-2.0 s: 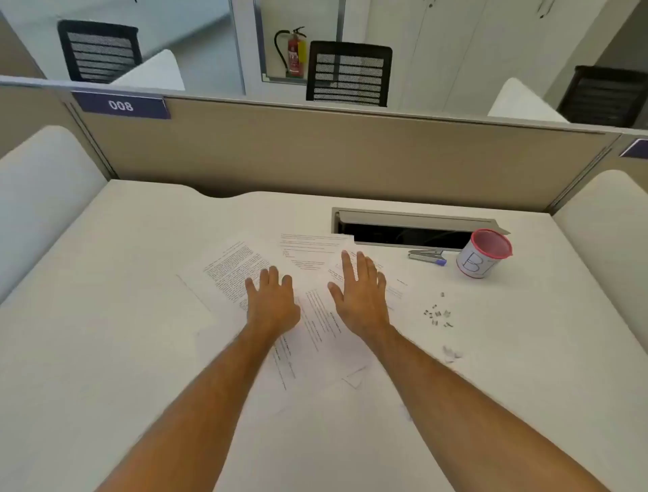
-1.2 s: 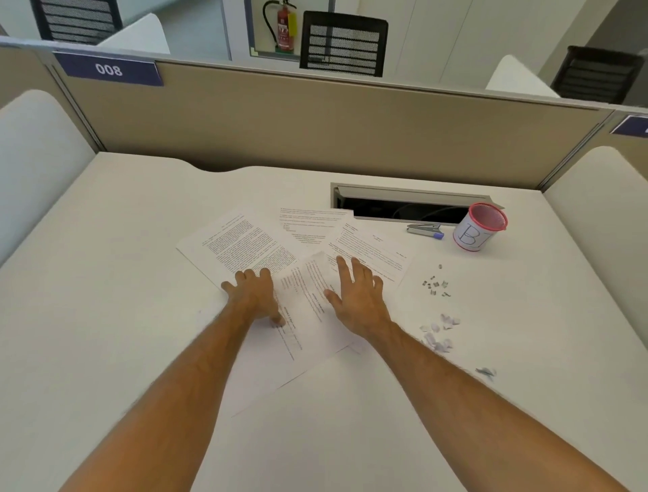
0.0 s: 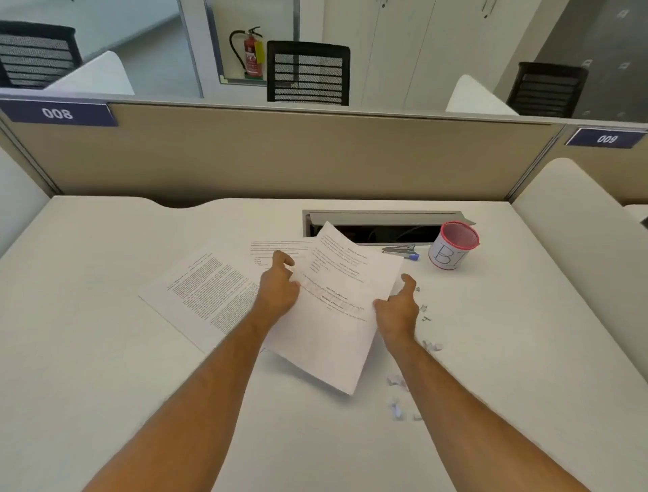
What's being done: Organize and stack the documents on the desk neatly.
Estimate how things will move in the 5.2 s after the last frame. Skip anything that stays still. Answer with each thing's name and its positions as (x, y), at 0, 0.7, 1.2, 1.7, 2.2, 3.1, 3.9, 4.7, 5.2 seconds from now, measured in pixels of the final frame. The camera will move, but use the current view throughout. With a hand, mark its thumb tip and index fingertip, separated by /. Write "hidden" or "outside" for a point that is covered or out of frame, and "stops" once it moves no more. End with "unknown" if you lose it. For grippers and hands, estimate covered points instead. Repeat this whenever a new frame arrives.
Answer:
printed sheet with bold headings: (332, 304) (330, 313) (332, 312) (333, 305) (315, 260) (348, 279) (296, 317) (287, 322) (293, 313)
lightly printed white sheet: (350, 299) (350, 299) (350, 299) (308, 361) (315, 341) hidden hidden hidden hidden
sheet with dense two-column text: (215, 296) (215, 296) (215, 296) (215, 296) (215, 296) (252, 307) hidden hidden hidden
left hand: (293, 280)/(292, 266) (296, 290)/(299, 276) (319, 285)/(301, 265) (307, 268)/(311, 265) (275, 233)/(275, 230) (271, 329)/(247, 293) (277, 326)/(251, 293) (281, 341)/(254, 301) (284, 327)/(256, 288)
right hand: (380, 301)/(403, 276) (359, 302)/(375, 282) (323, 328)/(344, 298) (330, 323)/(358, 284) (348, 271)/(346, 261) (383, 286)/(379, 272) (332, 297)/(335, 291) (300, 308)/(320, 296) (318, 301)/(326, 294)

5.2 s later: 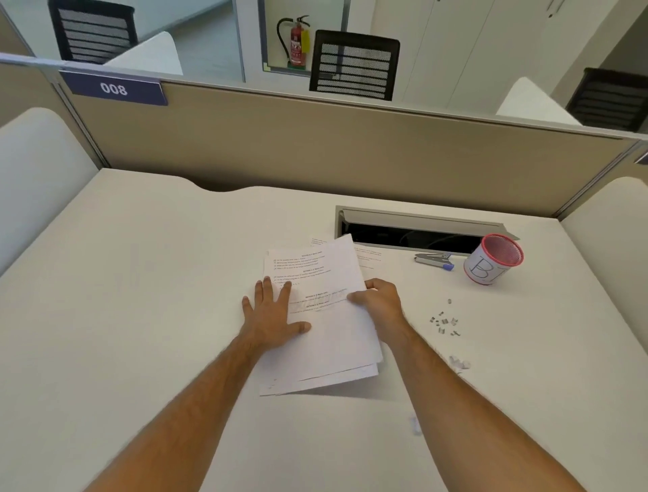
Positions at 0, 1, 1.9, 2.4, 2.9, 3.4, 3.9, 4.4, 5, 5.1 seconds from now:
printed sheet with bold headings: (319, 309) (349, 292) (348, 291) (342, 291) (348, 291) (354, 299) (378, 262) (377, 280) (374, 273) (377, 271)
left hand: (309, 322)/(284, 279) (328, 313)/(314, 275) (326, 312)/(312, 276) (326, 312)/(312, 276) (326, 313)/(311, 276) (336, 297)/(302, 277) (336, 244)/(331, 229) (338, 261)/(332, 249) (325, 261)/(326, 249) (328, 260)/(328, 250)
right hand: (346, 301)/(355, 294) (382, 299)/(393, 294) (369, 290)/(380, 286) (361, 293)/(376, 280) (379, 289)/(393, 283) (388, 309)/(387, 288) (410, 288)/(414, 268) (403, 282)/(413, 260) stops

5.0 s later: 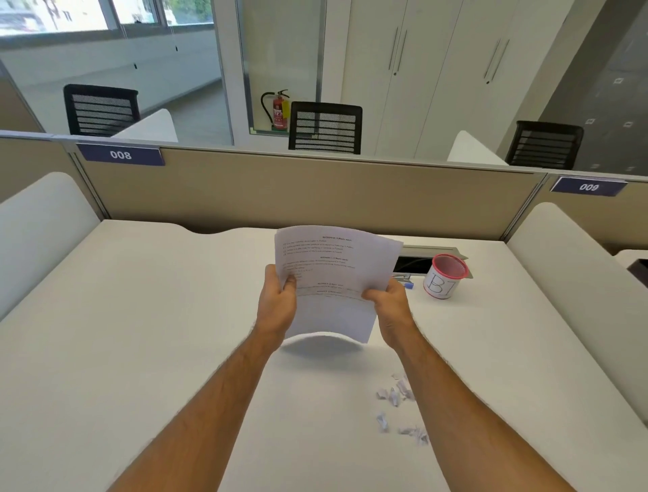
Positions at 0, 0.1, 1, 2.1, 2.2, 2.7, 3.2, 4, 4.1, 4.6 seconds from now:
printed sheet with bold headings: (332, 284) (334, 282) (319, 299) (314, 293) (307, 282) (319, 282) (317, 284) (319, 278) (319, 282) (324, 300)
left hand: (290, 275)/(291, 266) (292, 274)/(293, 267) (281, 323)/(265, 310) (284, 310)/(265, 308) (283, 302)/(268, 300) (279, 280)/(280, 272) (278, 288)/(278, 280) (278, 278)/(265, 273) (275, 295)/(265, 286) (269, 303)/(260, 295)
right hand: (359, 294)/(361, 273) (360, 292)/(363, 270) (331, 270)/(325, 270) (338, 270)/(330, 271) (334, 269)/(326, 263) (350, 288)/(352, 274) (346, 293)/(349, 279) (348, 260)/(343, 263) (341, 254)/(337, 260) (328, 270)/(324, 271)

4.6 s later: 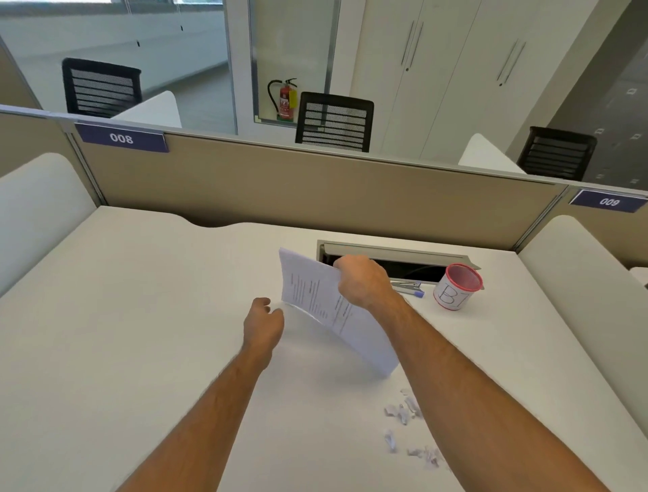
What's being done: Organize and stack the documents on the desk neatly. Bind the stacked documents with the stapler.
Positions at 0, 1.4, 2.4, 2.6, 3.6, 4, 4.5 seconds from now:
printed sheet with bold headings: (336, 309) (329, 324) (328, 325) (334, 331) (330, 349) (330, 350) (323, 345)
small silver and blue stapler: (408, 289) (408, 289) (387, 242) (376, 236) (317, 246) stops
left hand: (277, 309)/(267, 299) (302, 280)/(305, 277) (302, 286)/(306, 284) (306, 289)/(312, 288) (308, 290)/(316, 294) (310, 288)/(318, 293) (308, 284)/(318, 291)
right hand: (342, 278)/(337, 279) (372, 290)/(373, 289) (390, 232)/(385, 235) (384, 219)/(380, 221) (312, 230)/(316, 240) (313, 217)/(319, 245) (312, 209)/(311, 237)

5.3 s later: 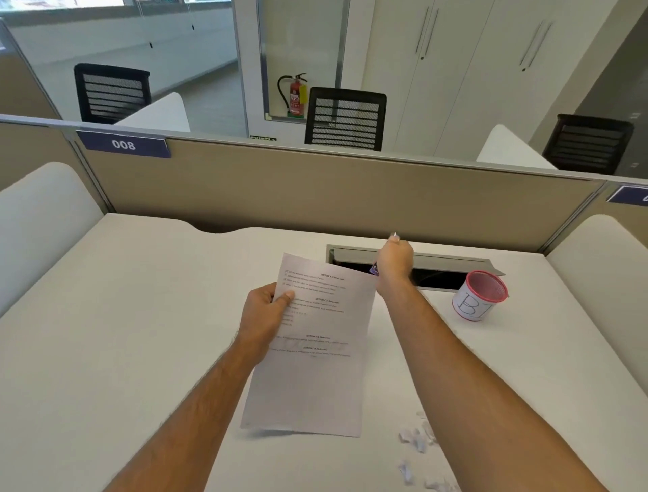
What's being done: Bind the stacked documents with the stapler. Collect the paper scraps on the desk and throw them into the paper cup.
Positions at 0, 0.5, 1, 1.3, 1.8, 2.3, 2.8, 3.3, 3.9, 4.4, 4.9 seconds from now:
printed sheet with bold headings: (314, 343) (314, 332) (317, 331) (322, 328) (333, 314) (291, 281) (306, 283) (316, 291) (324, 274) (312, 279) (310, 286)
small silver and blue stapler: (383, 258) (400, 290) (400, 297) (400, 296) (413, 302) stops
left hand: (291, 290)/(298, 289) (290, 282)/(296, 283) (294, 281)/(299, 281) (297, 276)/(303, 275) (322, 254)/(327, 242) (348, 267)/(328, 234) (352, 277)/(328, 238) (342, 284)/(323, 245) (291, 253)/(297, 256) (276, 261)/(281, 256) (273, 326)/(272, 309)
right hand: (398, 238)/(384, 246) (394, 291)/(393, 289) (404, 298)/(400, 297) (405, 299)/(401, 291) (321, 238)/(319, 238) (347, 240)/(338, 233) (354, 236)/(339, 236) (348, 240)/(339, 248) (371, 230)/(361, 235) (351, 272)/(352, 273) (346, 300)/(345, 286)

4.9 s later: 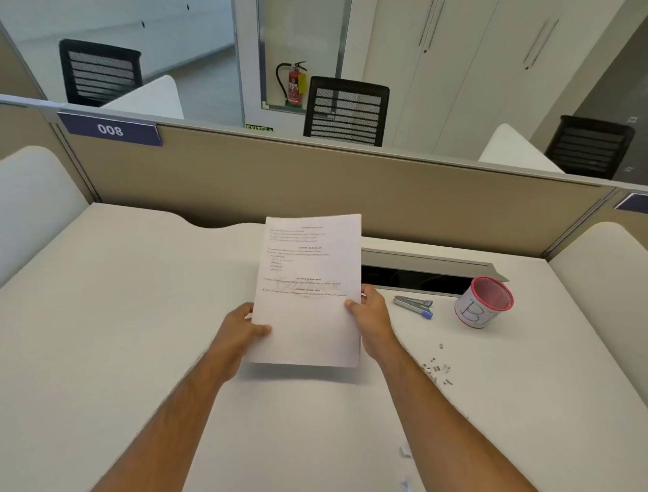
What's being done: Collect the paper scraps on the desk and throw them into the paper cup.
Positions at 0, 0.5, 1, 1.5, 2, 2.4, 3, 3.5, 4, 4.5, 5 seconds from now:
printed sheet with bold headings: (309, 288) (286, 283) (286, 273) (288, 269) stops
bunch of white paper scraps: (406, 456) (406, 456) (406, 456) (406, 456) (406, 456) (406, 456) (448, 466) (445, 455) (443, 434) (445, 438) (449, 430)
left hand: (269, 332)/(269, 313) (240, 314)/(246, 294) (241, 292)/(238, 270) (263, 285)/(264, 274) (303, 329)/(307, 319) (360, 380)/(363, 366) outside/(407, 448) outside/(415, 436) (435, 454)/(417, 409) (411, 417)/(406, 400) (454, 426)/(431, 397)
right hand: (347, 305)/(347, 291) (325, 308)/(316, 289) (323, 296)/(321, 281) (320, 285)/(321, 277) (342, 332)/(342, 320) (392, 379)/(388, 366) (500, 483)/(496, 458) outside/(468, 461) (451, 450)/(454, 415) (438, 468)/(454, 399) (438, 454)/(435, 416)

